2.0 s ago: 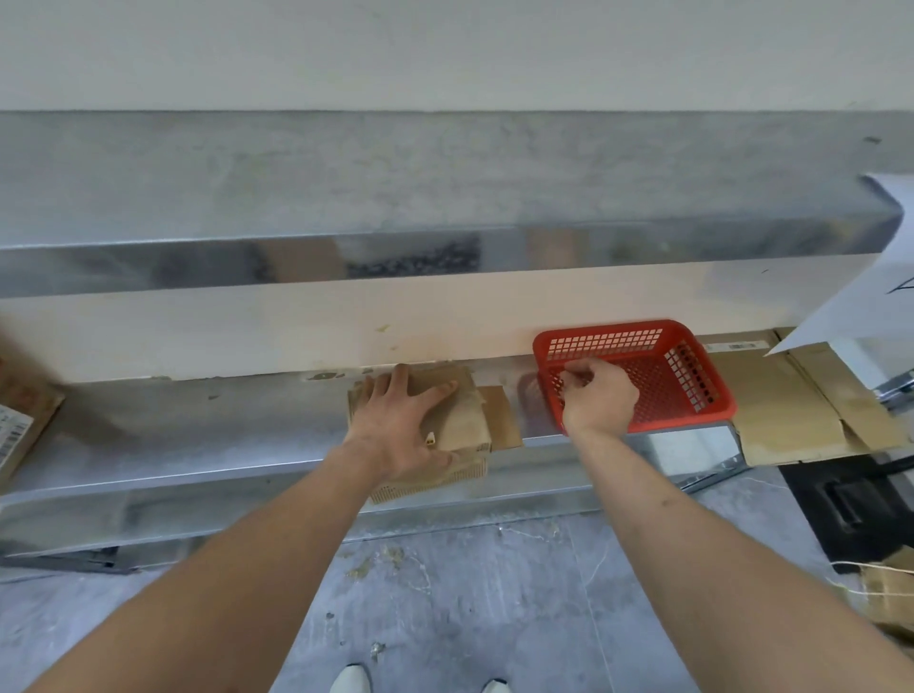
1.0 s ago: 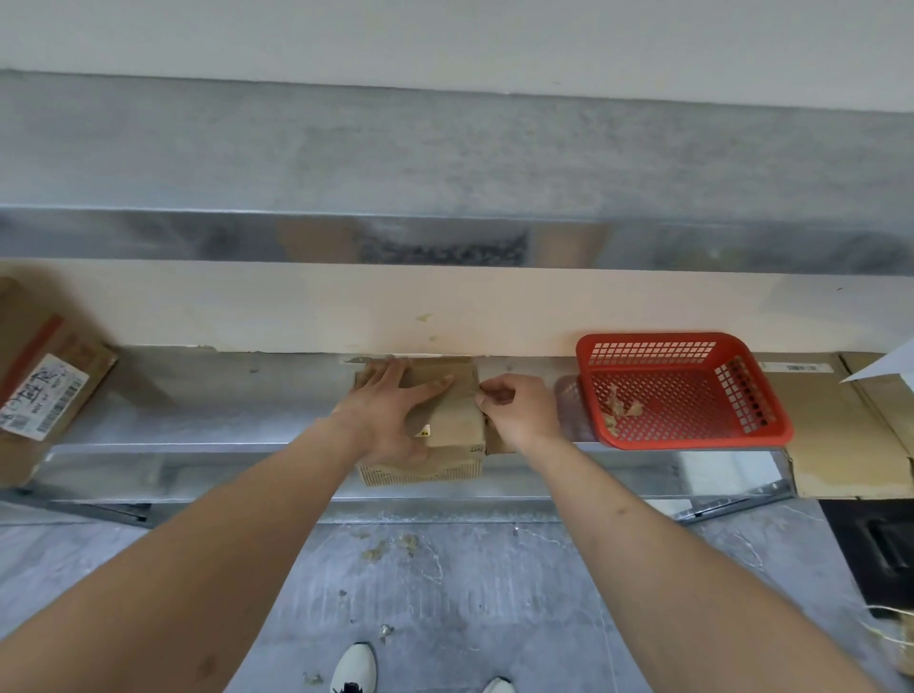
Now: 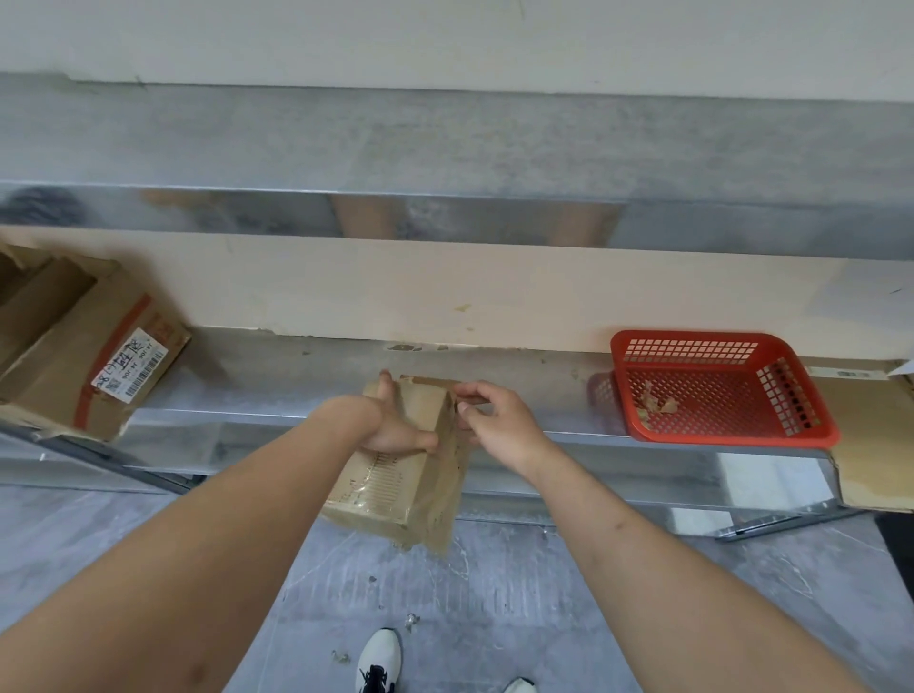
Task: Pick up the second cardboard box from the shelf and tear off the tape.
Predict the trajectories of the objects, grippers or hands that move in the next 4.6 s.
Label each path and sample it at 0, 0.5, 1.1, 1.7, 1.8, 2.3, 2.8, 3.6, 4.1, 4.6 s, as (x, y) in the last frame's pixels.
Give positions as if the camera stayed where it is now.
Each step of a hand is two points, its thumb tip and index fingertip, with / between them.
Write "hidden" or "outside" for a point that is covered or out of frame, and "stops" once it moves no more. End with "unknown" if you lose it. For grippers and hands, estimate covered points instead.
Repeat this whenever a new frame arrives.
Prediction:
small brown cardboard box: (400, 457) (407, 416) (409, 418) (412, 419) (413, 420) (418, 415) (422, 409) (429, 402) stops
strip of clear tape: hidden (440, 437) (440, 437) (478, 398) (477, 400) (478, 388) (484, 385) (492, 379) (481, 381) (486, 392)
left hand: (440, 448)/(384, 370) (419, 362)/(331, 357) (439, 411)/(452, 375) (437, 400)/(442, 364) (436, 401)/(440, 363) (436, 388)/(435, 351) (455, 378)/(442, 343) (458, 398)/(470, 364) stops
right hand: (458, 406)/(447, 393) (460, 413)/(448, 392) (470, 407)/(463, 400) (487, 390)/(479, 382) (487, 395)/(483, 386) (486, 373)/(485, 371) (486, 380)/(492, 387) (507, 371)/(515, 374) (487, 378)/(492, 384) (503, 391)/(501, 381)

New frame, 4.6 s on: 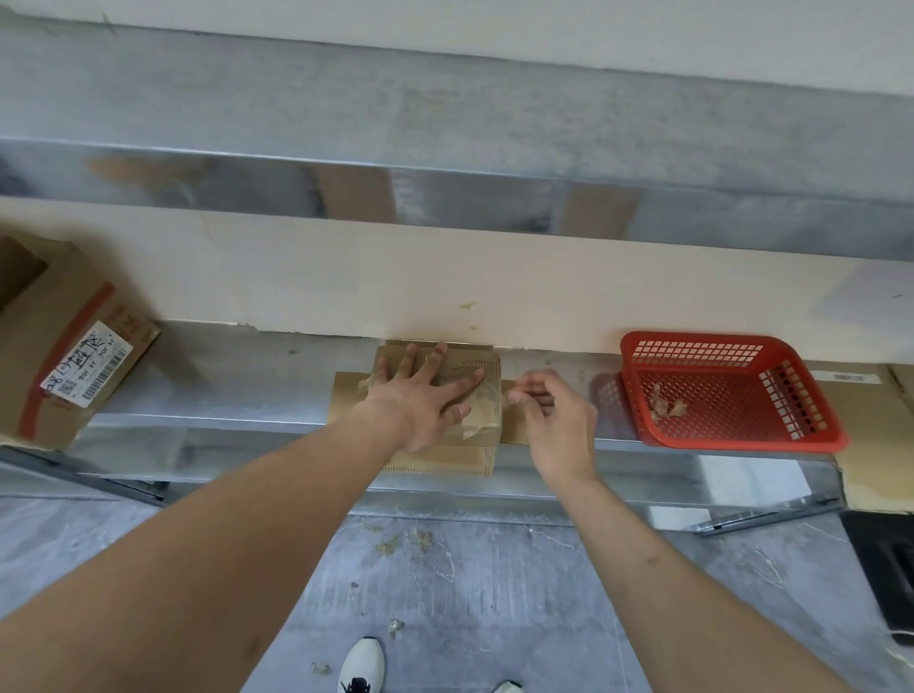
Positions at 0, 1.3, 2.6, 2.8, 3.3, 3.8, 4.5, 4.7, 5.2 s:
small brown cardboard box: (433, 406) (437, 405) (436, 399) (437, 398) (435, 398) (441, 404) (508, 408) stops
strip of clear tape: (503, 397) (489, 399) (491, 380) (478, 381) (485, 381) (546, 383) hidden hidden hidden
left hand: (468, 401)/(479, 364) (475, 423)/(482, 359) (475, 394)/(480, 346) (477, 393)/(478, 346) (484, 386)/(479, 344) (464, 417)/(486, 363) (527, 434)/(539, 369) (526, 433)/(538, 369) (508, 440)/(539, 368)
right hand: (517, 395)/(515, 385) (490, 394)/(499, 391) (503, 383)/(501, 366) (477, 378)/(490, 379) (492, 381)/(485, 375) (555, 387)/(550, 364) (686, 383)/(668, 382) (677, 383)/(657, 380) (634, 371)/(623, 362)

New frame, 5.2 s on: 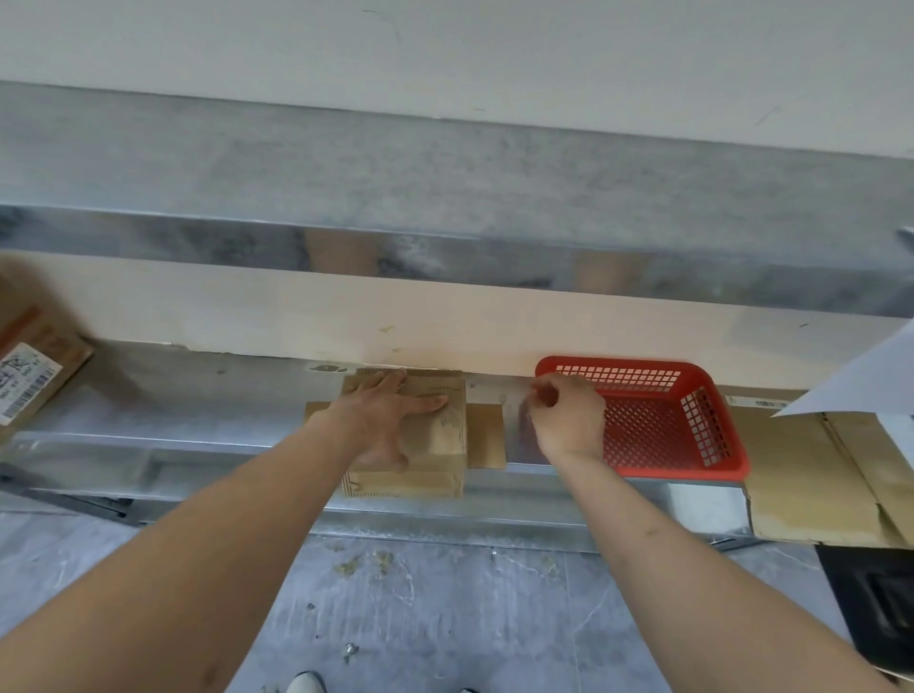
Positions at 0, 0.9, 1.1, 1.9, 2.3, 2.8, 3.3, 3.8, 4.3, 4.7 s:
small brown cardboard box: (408, 432) (339, 452) (341, 453) (354, 423) (351, 420) (355, 467) (346, 445) (341, 437) (336, 433) (320, 430)
strip of clear tape: hidden (348, 492) (348, 492) (329, 452) (332, 442) (318, 449) (332, 420) (324, 413) (318, 416) (323, 408)
left hand: (406, 463)/(443, 392) (341, 425)/(309, 393) (339, 429)/(311, 387) (322, 437)/(315, 387) (367, 509)/(308, 390) (327, 522)/(317, 399) (311, 486)/(314, 396) (306, 467)/(325, 392) (313, 465)/(326, 392) (287, 457)/(313, 391)
right hand: (535, 396)/(528, 387) (357, 475)/(367, 410) (373, 516)/(352, 471) (343, 443)/(345, 448) (332, 429)/(338, 434) (334, 439)/(321, 430) (341, 415)/(343, 405) (336, 415)/(329, 419) (338, 426)/(326, 430) (342, 405)/(345, 411)

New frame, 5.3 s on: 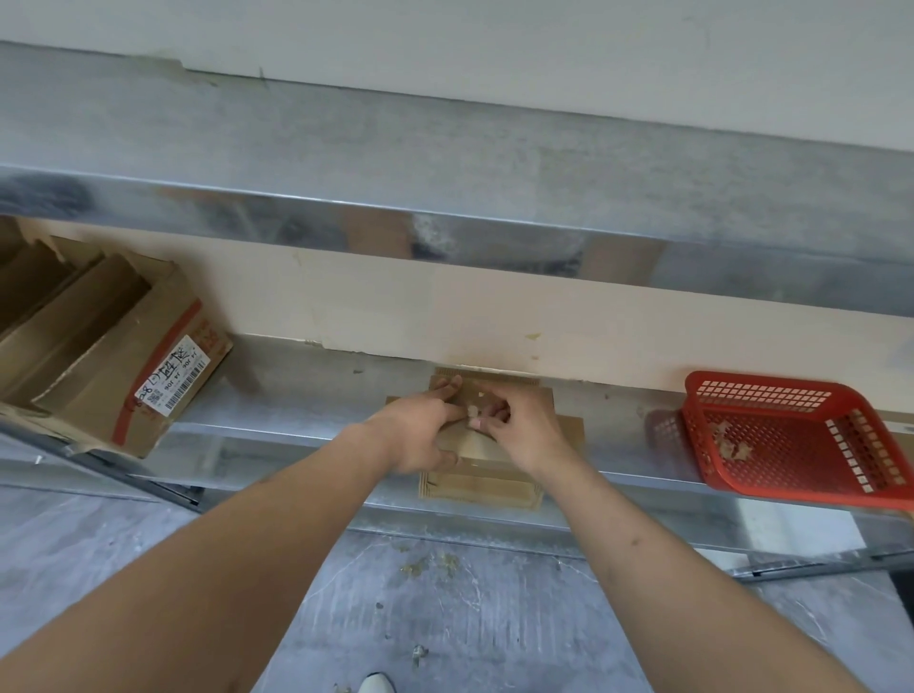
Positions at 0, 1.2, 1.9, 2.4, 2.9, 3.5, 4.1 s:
strip of clear tape: (476, 417) (515, 408) (508, 412) (519, 409) (520, 415) (531, 416) (562, 419)
right hand: (473, 420)/(468, 393) (530, 407)/(522, 410) (508, 416)/(515, 425) (530, 413)/(520, 421) (523, 419)/(527, 426) (535, 414)/(532, 407) (565, 414)/(576, 420)

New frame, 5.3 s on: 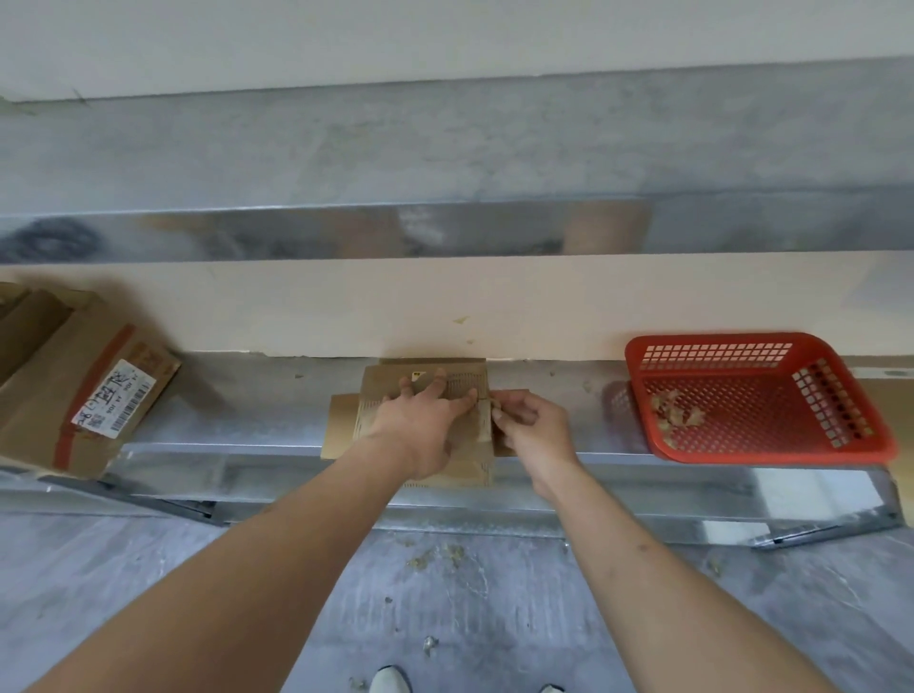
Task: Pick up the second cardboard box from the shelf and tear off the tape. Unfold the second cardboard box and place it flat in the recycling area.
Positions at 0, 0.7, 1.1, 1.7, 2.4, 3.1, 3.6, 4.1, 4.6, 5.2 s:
small brown cardboard box: (423, 420) (422, 420) (422, 420) (421, 420) (509, 419) (526, 422) (508, 420) (497, 416) (492, 408) (471, 408)
left hand: (448, 443)/(475, 388) (447, 441)/(473, 388) (447, 440)/(473, 387) (449, 444)/(474, 389) (540, 449)/(540, 401) (532, 449)/(521, 384) (470, 445)/(443, 395) (449, 447)/(448, 427) (444, 440)/(450, 408) (370, 405)/(388, 360)
right hand: (495, 415)/(492, 401) (508, 410)/(486, 396) (497, 410)/(495, 402) (507, 405)/(502, 401) (658, 378)/(652, 373) (585, 395)/(578, 392) (568, 374)/(572, 407) (530, 419)/(536, 355) (504, 404)/(531, 334) (563, 346)/(589, 303)

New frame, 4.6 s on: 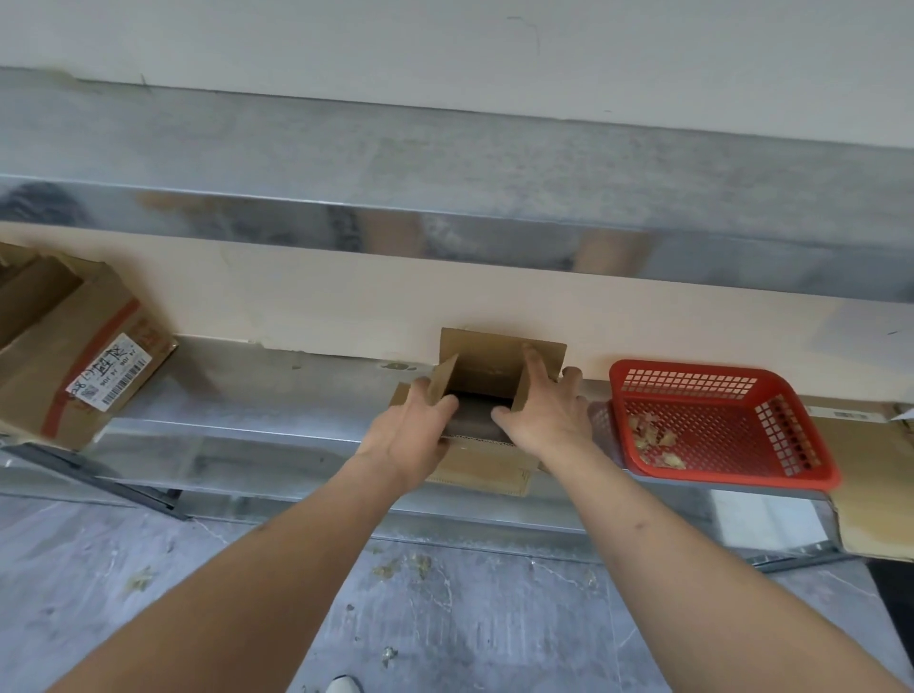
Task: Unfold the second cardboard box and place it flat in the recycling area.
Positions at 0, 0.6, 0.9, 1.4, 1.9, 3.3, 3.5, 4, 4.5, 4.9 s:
small brown cardboard box: (486, 412) (469, 409) (468, 402) (462, 402) (447, 428) (447, 431) (452, 439) (459, 447) (527, 495) (745, 599)
left hand: (439, 438)/(446, 409) (374, 398)/(396, 357) (390, 370)/(369, 351) (396, 396)/(372, 385) (400, 425)/(388, 401) (383, 445)/(372, 419) (387, 450)/(379, 427) (381, 477)/(375, 434) (422, 542)/(414, 459) (598, 638)/(577, 510)
right hand: (497, 409)/(527, 347) (558, 359)/(584, 323) (530, 371)/(576, 369) (524, 370)/(563, 363) (505, 432)/(505, 410) (499, 438)/(531, 422) (501, 445)/(537, 426) (529, 472)/(544, 428) (628, 553)/(642, 483) outside

